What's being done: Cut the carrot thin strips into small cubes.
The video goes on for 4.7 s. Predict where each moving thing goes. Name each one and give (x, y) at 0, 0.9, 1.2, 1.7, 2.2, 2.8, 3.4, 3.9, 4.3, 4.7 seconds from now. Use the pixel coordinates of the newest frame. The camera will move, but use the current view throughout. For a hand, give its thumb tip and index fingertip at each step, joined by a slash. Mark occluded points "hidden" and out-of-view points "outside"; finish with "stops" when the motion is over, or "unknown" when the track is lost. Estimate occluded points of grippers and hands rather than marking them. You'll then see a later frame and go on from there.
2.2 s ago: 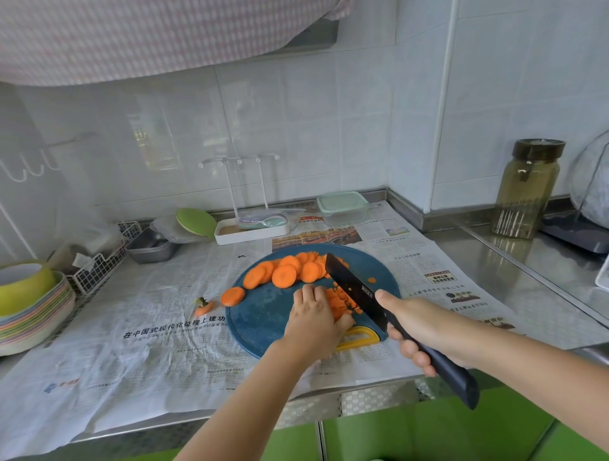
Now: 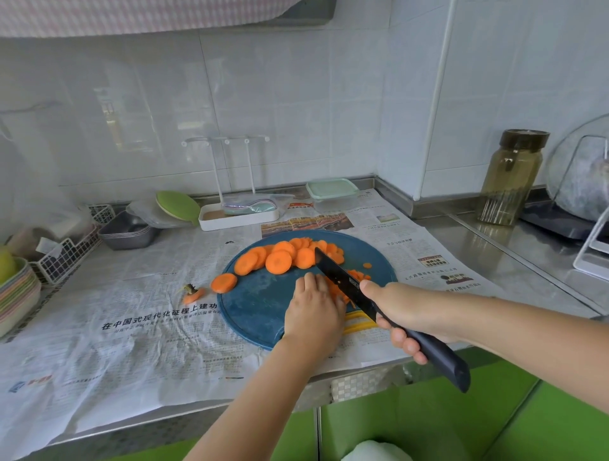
black kitchen knife: (376, 309) (369, 316) (372, 310) (386, 308) (387, 302) (381, 303) (378, 301) (375, 300) (373, 296) (367, 312)
left hand: (340, 285)/(326, 282) (344, 297)/(325, 280) (350, 298)/(323, 277) (351, 297)/(325, 279) (350, 294)/(325, 276) (349, 295)/(324, 281) (348, 299)/(323, 279) (345, 298)/(325, 282) (343, 298)/(324, 281) (340, 295)/(321, 279)
right hand: (364, 306)/(379, 338) (348, 293)/(382, 344) (354, 290)/(387, 343) (374, 285)/(398, 328) (374, 277)/(396, 321) (365, 277)/(389, 321) (361, 274)/(390, 316) (361, 278)/(383, 316) (353, 271)/(385, 306) (348, 290)/(379, 333)

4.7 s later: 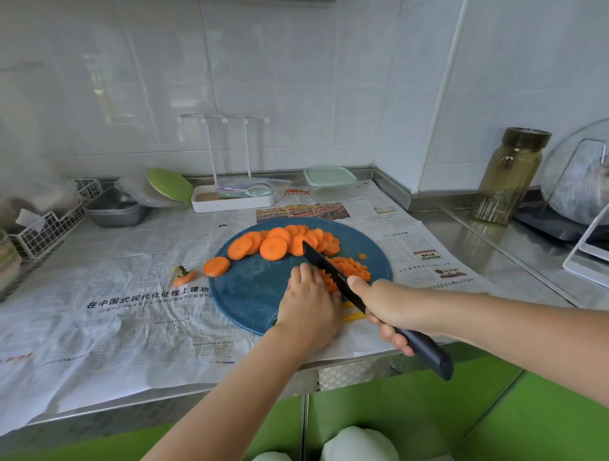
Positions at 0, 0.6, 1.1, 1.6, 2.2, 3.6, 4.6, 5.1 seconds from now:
black kitchen knife: (364, 300) (377, 300) (380, 293) (371, 293) (365, 294) (363, 296) (374, 296) (384, 284)
left hand: (337, 282)/(318, 265) (342, 278)/(319, 267) (340, 283)/(315, 260) (329, 278)/(311, 260) (330, 278)/(316, 286) (347, 290)/(319, 275) (341, 279)/(321, 279) (340, 281)/(316, 270)
right hand: (346, 277)/(375, 322) (362, 275)/(387, 319) (366, 267)/(390, 312) (356, 264)/(379, 310) (348, 268)/(374, 312) (345, 274)/(373, 319) (356, 272)/(385, 315) (371, 259)/(397, 303)

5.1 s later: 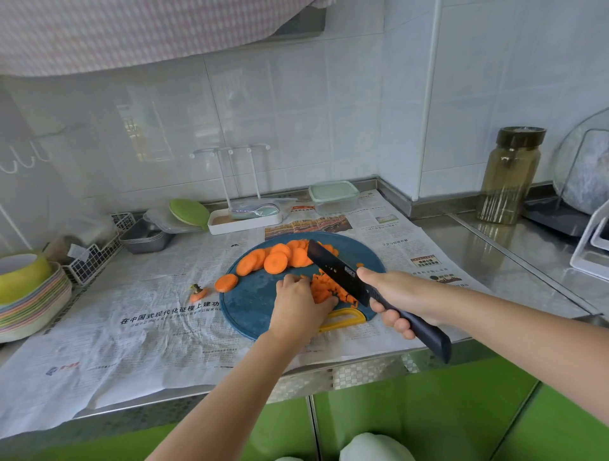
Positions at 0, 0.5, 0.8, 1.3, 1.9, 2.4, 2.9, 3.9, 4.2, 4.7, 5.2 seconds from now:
black kitchen knife: (366, 292) (351, 295) (348, 295) (345, 301) (341, 308) (349, 301) (349, 301) (356, 290) (358, 292) (357, 299) (355, 291)
left hand: (333, 290)/(312, 281) (328, 291)/(311, 274) (325, 290)/(313, 281) (325, 289)/(314, 289) (323, 290)/(314, 286) (321, 288)/(315, 289) (321, 280)/(312, 271) (306, 273)/(297, 282) (303, 290)/(294, 293) (301, 284)/(295, 297) (294, 282)/(294, 287)
right hand: (355, 269)/(378, 309) (335, 270)/(361, 309) (332, 271)/(357, 309) unknown

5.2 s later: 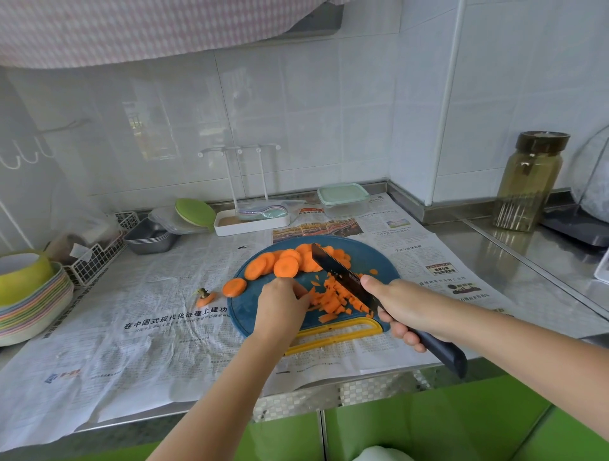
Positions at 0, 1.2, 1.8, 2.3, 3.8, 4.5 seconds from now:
black kitchen knife: (375, 301) (357, 317) (356, 318) (362, 316) (364, 316) (370, 307)
left hand: (307, 288)/(307, 294) (343, 309)/(314, 276) (342, 317)/(318, 283) (341, 305)/(321, 273) (336, 302)/(326, 306) (337, 309)/(330, 299)
right hand: (360, 276)/(386, 319) (343, 289)/(360, 341) (342, 288)/(359, 337) (346, 288)/(364, 335) (345, 292)/(368, 339) (356, 278)/(378, 322)

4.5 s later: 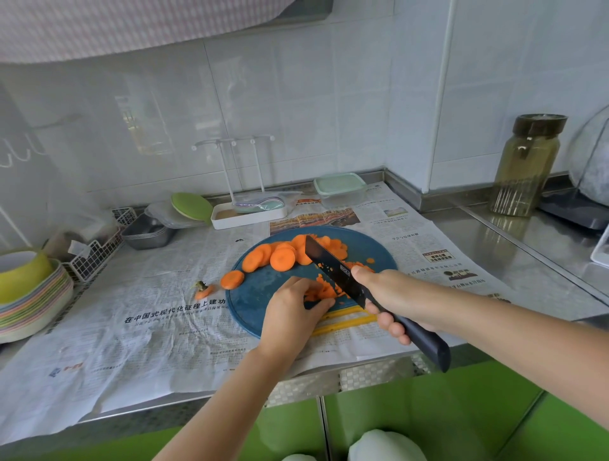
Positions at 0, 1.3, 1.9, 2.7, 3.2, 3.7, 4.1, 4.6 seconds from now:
black kitchen knife: (364, 295) (362, 300) (358, 302) (367, 305) (368, 295) (364, 307) (358, 310) (370, 302)
left hand: (333, 298)/(326, 288) (331, 285)/(327, 287) (328, 284)/(324, 289) (330, 287)/(324, 287) stops
right hand: (351, 267)/(372, 310) (346, 273)/(366, 316) (343, 276)/(363, 316) (350, 281)/(377, 323) (352, 266)/(374, 309) (345, 280)/(366, 325) (339, 283)/(361, 327) (353, 278)/(377, 318)

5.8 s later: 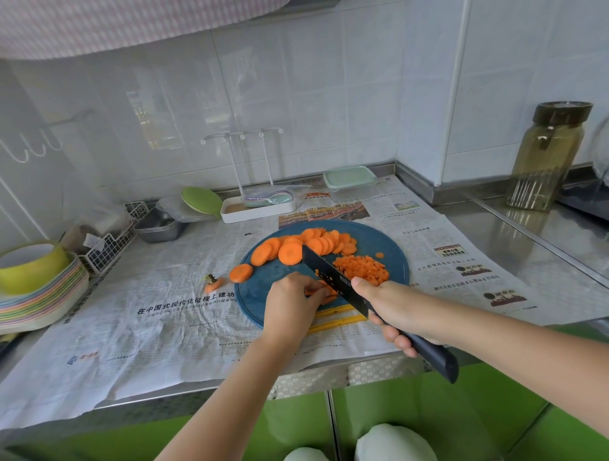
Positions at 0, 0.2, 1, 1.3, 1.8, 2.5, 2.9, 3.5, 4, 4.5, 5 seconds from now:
black kitchen knife: (368, 306) (365, 308) (356, 303) (366, 300) (371, 294) (367, 309) (359, 306) (369, 299) (361, 304) (357, 301) (359, 296)
bunch of thin carrot strips: (325, 293) (325, 293) (323, 293) (321, 292) (321, 290) (316, 292) stops
left hand: (328, 286)/(326, 286) (327, 288)/(327, 287) (328, 290)/(327, 288) (333, 294)/(327, 284) (330, 293)/(324, 283) (327, 291)/(323, 287) (325, 292)/(318, 289) (324, 292)/(320, 284) (321, 294)/(318, 286) (317, 296)/(315, 293) (315, 295)/(312, 294)
right hand: (351, 279)/(374, 321) (347, 281)/(373, 314) (336, 282)/(369, 325) (348, 277)/(373, 318) (355, 270)/(381, 311) (348, 282)/(374, 324) (340, 286)/(371, 327) (351, 276)/(378, 316) (342, 277)/(369, 319) (336, 281)/(369, 315) (343, 273)/(373, 310)

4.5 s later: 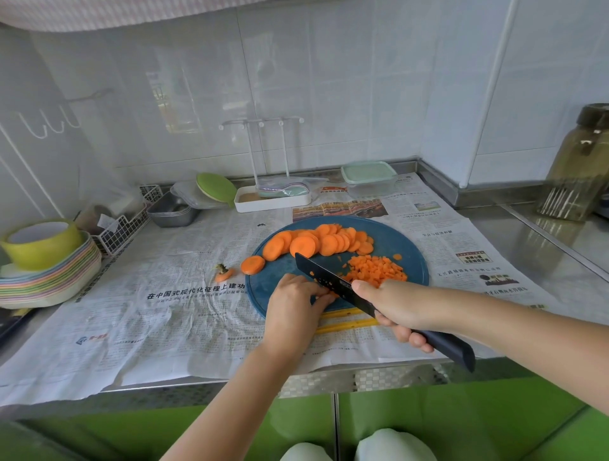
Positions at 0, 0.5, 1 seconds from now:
left hand: (330, 295)/(328, 292) (328, 294)/(325, 293) (320, 294)/(314, 292)
right hand: (352, 282)/(385, 321) (360, 274)/(390, 316) (360, 273)/(393, 316)

